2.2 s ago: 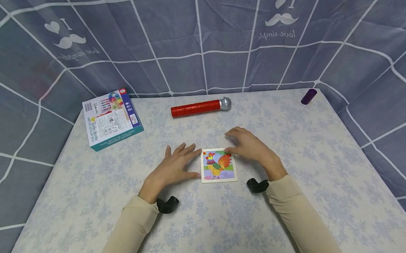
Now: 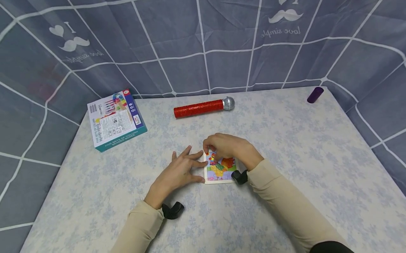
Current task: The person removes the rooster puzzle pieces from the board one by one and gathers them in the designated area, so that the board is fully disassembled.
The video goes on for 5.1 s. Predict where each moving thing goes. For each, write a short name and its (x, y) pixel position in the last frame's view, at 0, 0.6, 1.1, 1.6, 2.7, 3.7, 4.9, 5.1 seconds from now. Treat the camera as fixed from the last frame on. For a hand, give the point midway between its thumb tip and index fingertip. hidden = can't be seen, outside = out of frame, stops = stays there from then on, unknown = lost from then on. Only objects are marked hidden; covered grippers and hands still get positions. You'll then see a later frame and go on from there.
puzzle piece with rooster head and sun: (210, 157) (210, 158) (209, 159) (209, 158) (209, 156) (211, 156) (252, 152) (252, 151)
right hand: (209, 159) (209, 160) (209, 160) (207, 160) (208, 159) (209, 151) (249, 147) (248, 146)

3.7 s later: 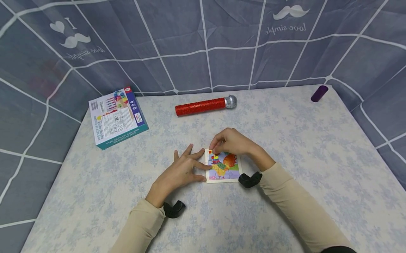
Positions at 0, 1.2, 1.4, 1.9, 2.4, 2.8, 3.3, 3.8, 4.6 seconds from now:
puzzle piece with rooster head and sun: (213, 155) (255, 151) stops
right hand: (211, 151) (251, 146) (251, 146) (252, 147) (242, 144) (222, 153) (216, 156) (217, 157) (219, 153)

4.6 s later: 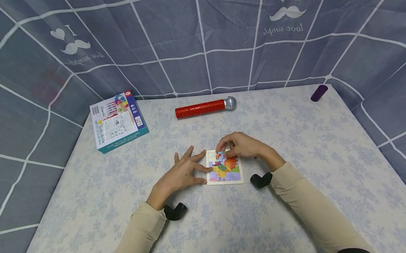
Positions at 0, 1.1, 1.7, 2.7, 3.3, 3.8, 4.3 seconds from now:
puzzle piece with blue sky: (221, 155) (259, 153) (269, 152) (268, 152) (269, 153) hidden hidden
right hand: (218, 155) (252, 147) (264, 147) (264, 148) (263, 146) (242, 148) (227, 153)

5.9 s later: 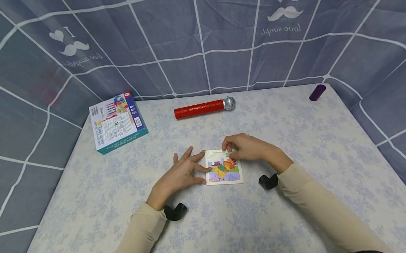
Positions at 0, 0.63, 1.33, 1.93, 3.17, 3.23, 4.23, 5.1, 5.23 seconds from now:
green and orange tail puzzle piece: (231, 157) (235, 156) (273, 151) (282, 151) stops
right hand: (225, 155) (230, 152) (267, 145) (277, 145) (273, 142) (271, 142) (218, 163) (215, 167) (215, 166)

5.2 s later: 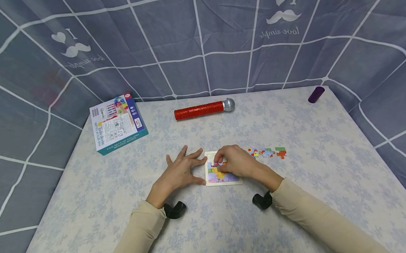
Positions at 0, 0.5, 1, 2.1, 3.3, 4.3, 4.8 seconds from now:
blue and green edge puzzle piece: (213, 167) (212, 168) (212, 168) (255, 166) (257, 167) hidden hidden
right hand: (215, 167) (213, 166) (213, 166) (256, 163) (257, 164) (230, 164) (224, 167)

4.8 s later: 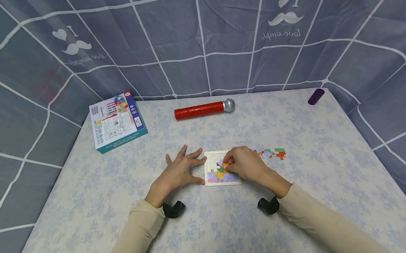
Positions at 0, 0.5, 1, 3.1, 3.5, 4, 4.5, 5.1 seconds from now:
puzzle piece with rooster body: (222, 167) (222, 167) (223, 167) (269, 167) (269, 167) (268, 167) hidden hidden
right hand: (223, 167) (224, 167) (224, 167) (270, 164) (270, 164) (268, 162) (240, 163) (233, 167)

